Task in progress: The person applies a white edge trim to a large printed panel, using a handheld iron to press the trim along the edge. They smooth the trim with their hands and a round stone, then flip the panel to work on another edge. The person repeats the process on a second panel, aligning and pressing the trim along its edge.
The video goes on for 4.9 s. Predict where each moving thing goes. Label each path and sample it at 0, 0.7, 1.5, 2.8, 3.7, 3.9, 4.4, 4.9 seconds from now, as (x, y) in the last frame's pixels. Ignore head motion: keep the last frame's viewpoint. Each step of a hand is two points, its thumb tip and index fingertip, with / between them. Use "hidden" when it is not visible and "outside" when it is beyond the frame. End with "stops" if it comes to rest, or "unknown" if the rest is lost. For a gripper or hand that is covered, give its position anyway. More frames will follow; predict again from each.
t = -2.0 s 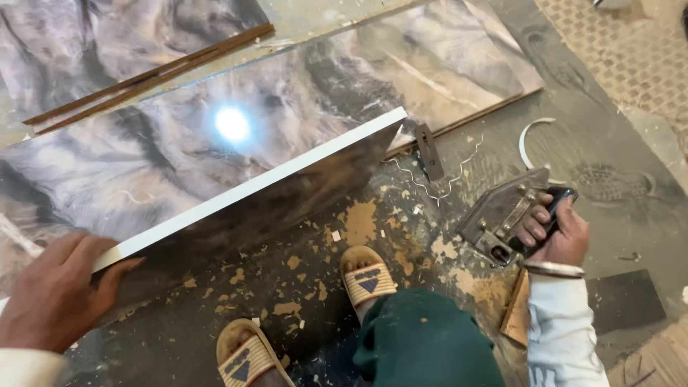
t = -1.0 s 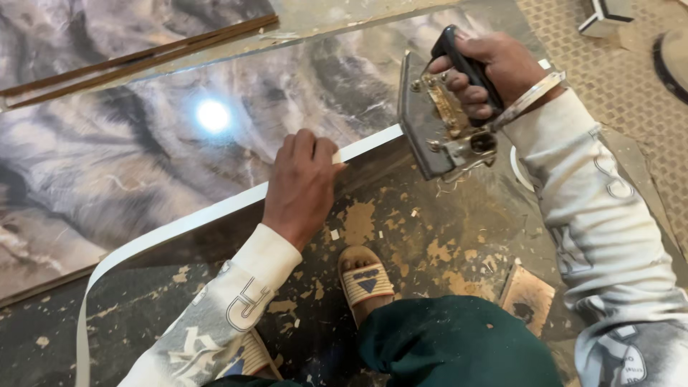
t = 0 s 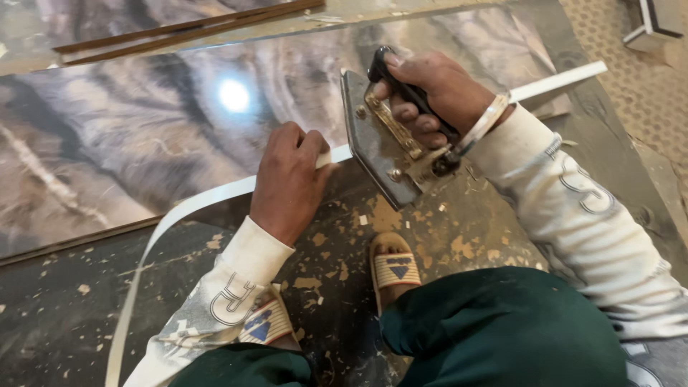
metal clothes iron with black handle: (389, 131) (289, 161) (166, 201) (224, 191) (494, 112) (504, 109) (455, 116) (333, 155)
marble-print rectangular panel: (335, 188) (255, 205) (352, 180) (347, 190) (349, 185) (379, 173) (366, 176) (318, 195)
long white edge trim strip: (231, 189) (232, 183) (215, 198) (184, 206) (319, 169) (352, 153) (355, 152) (221, 202)
left hand: (333, 169)/(319, 152) (217, 201)/(189, 192) (212, 213)/(199, 206) (189, 233)/(156, 204) (242, 232)/(220, 173) (328, 187)/(324, 158) (317, 167)/(320, 168) (289, 179)/(289, 177)
right hand: (395, 59)/(384, 98) (296, 70)/(303, 116) (160, 110)/(188, 161) (187, 104)/(221, 147) (498, 34)/(494, 74) (509, 32)/(506, 69) (457, 44)/(457, 80) (335, 78)/(347, 115)

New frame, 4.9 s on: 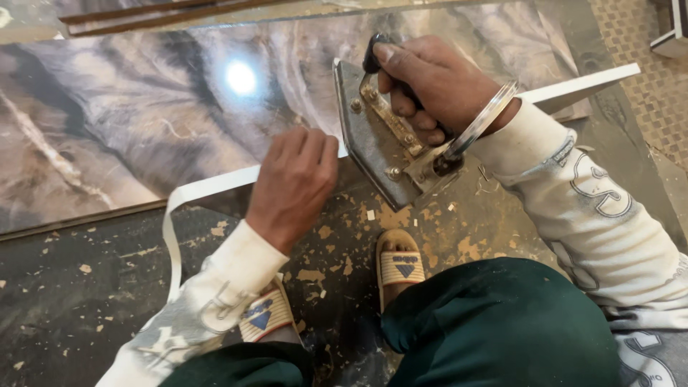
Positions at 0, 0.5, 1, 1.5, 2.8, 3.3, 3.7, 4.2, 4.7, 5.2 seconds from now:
metal clothes iron with black handle: (385, 129) (334, 144) (251, 171) (198, 188) (612, 197) (549, 320) (553, 316) stops
marble-print rectangular panel: (346, 174) (307, 180) (378, 172) (436, 133) (391, 163) (378, 163) (365, 164) (347, 164) (327, 168) (363, 157)
long white edge trim strip: (247, 175) (273, 162) (238, 171) (118, 376) (436, 115) (466, 111) (466, 111) (329, 138) (310, 137) (334, 127)
left hand: (318, 156)/(319, 154) (245, 183)/(222, 174) (235, 186)/(205, 171) (219, 183)/(208, 176) (352, 153)/(353, 128) unknown
right hand: (382, 52)/(388, 92) (344, 52)/(354, 95) (239, 77)/(262, 124) (141, 93)/(184, 142) (590, 132)/(551, 147) (553, 295)/(544, 304) (570, 263)/(592, 262) (356, 155)/(356, 122) (332, 143)/(341, 131) (410, 119)/(416, 105)

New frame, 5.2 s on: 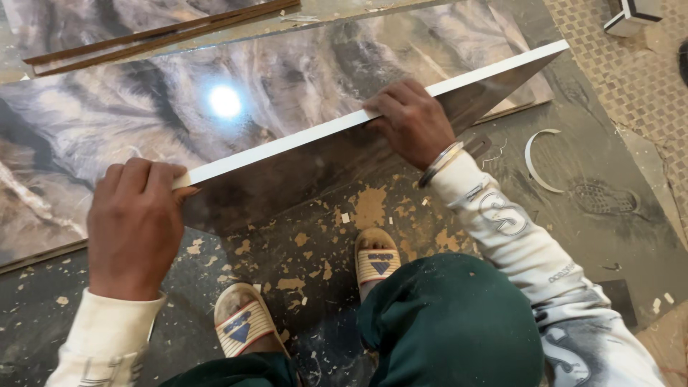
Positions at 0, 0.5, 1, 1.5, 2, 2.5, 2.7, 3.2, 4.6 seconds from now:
marble-print rectangular panel: (328, 161) (335, 164) (326, 164) (319, 171) (309, 168) (333, 157) (343, 159) (374, 178) (330, 162)
long white edge trim strip: (301, 137) (309, 138) (305, 143) (301, 152) (300, 152) (314, 143) (328, 143) (253, 187) (286, 148)
left hand: (190, 186)/(175, 178) (173, 197)/(167, 180) (172, 199)/(154, 192) (264, 169)/(256, 163) (276, 165)/(269, 151) (235, 207)/(180, 180) (240, 202)/(188, 139) (406, 105)/(398, 80) (193, 142)/(191, 150)
right hand: (371, 121)/(374, 107) (393, 114)/(397, 100) (407, 116)/(414, 101) (336, 145)/(340, 134) (314, 150)/(314, 135) (377, 138)/(388, 92) (428, 121)/(429, 74) (411, 87)/(405, 71) (343, 99)/(345, 103)

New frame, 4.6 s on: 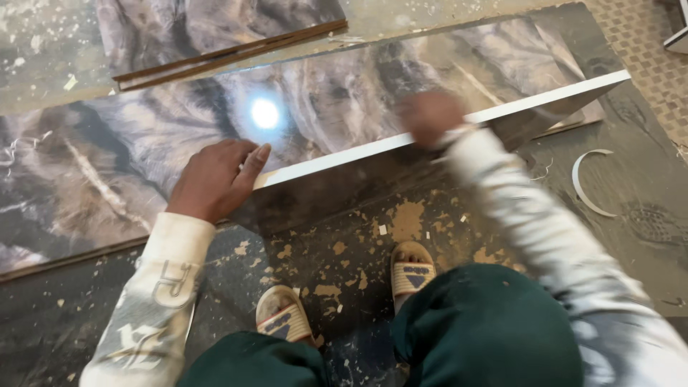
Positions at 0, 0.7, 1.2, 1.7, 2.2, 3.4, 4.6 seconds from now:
marble-print rectangular panel: (382, 172) (350, 185) (404, 168) (421, 160) (383, 173) (418, 153) (391, 167)
long white edge trim strip: (339, 157) (328, 168) (350, 155) (303, 171) (333, 161) (366, 133) (366, 142)
left hand: (265, 148)/(259, 156) (463, 146)/(451, 111) (317, 189)/(265, 140) (298, 202)/(257, 136) (282, 202)/(247, 135) (379, 163)/(332, 79) (331, 162)/(300, 95)
right hand: (395, 113)/(396, 117) (460, 76)/(458, 93) (438, 102)/(465, 115) (319, 153)/(313, 137) (376, 122)/(398, 127) (451, 83)/(466, 97) (448, 95)/(455, 91)

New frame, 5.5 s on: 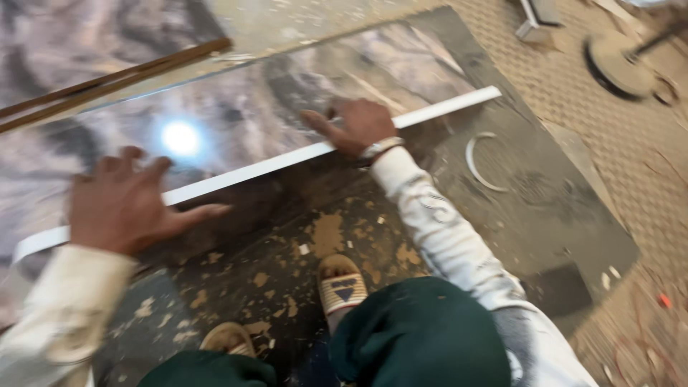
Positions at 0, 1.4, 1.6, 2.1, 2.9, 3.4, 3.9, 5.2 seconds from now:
marble-print rectangular panel: (285, 193) (302, 180) (301, 180) (285, 171) (207, 188) (203, 190) (195, 180) (195, 180)
long white edge trim strip: (269, 166) (58, 338) outside hidden hidden hidden hidden hidden
left hand: (222, 215)/(169, 166) (22, 262)/(39, 275) (54, 284)/(18, 279) (124, 225)/(120, 227) (25, 189)/(13, 219) (167, 172)/(125, 150) (171, 181)/(141, 164) (352, 179)/(355, 170)
right hand: (308, 119)/(333, 122) (319, 117)/(343, 120) (320, 121)/(342, 121) (350, 138)/(362, 119) (217, 128)/(232, 109) (234, 168)/(234, 119) (262, 189)/(267, 146) (405, 196)/(420, 193)

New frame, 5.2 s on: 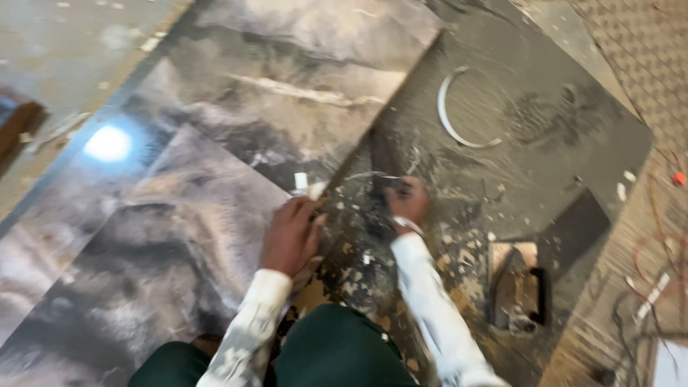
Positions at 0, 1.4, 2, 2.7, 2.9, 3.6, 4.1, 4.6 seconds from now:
flat dark metal blade: (384, 167) (234, 134) (287, 121) (249, 133) (239, 130) (224, 112) (166, 112) (55, 247)
thin curly white trim shaving: (371, 175) (190, 116) (288, 85) (253, 55) stops
left hand: (318, 222)/(317, 207) (178, 237)/(149, 234) (181, 241)/(158, 237) (181, 240)/(160, 237) (183, 240)/(160, 238) (184, 241)/(160, 238) (188, 235)/(169, 237) (233, 221)/(219, 216)
right hand: (388, 187)/(404, 176) (230, 122)/(235, 117) (292, 76)/(299, 46) (240, 119)/(241, 119) (243, 128)/(242, 123) (233, 124)/(226, 116) (182, 181)/(179, 177) (80, 306)/(72, 308)

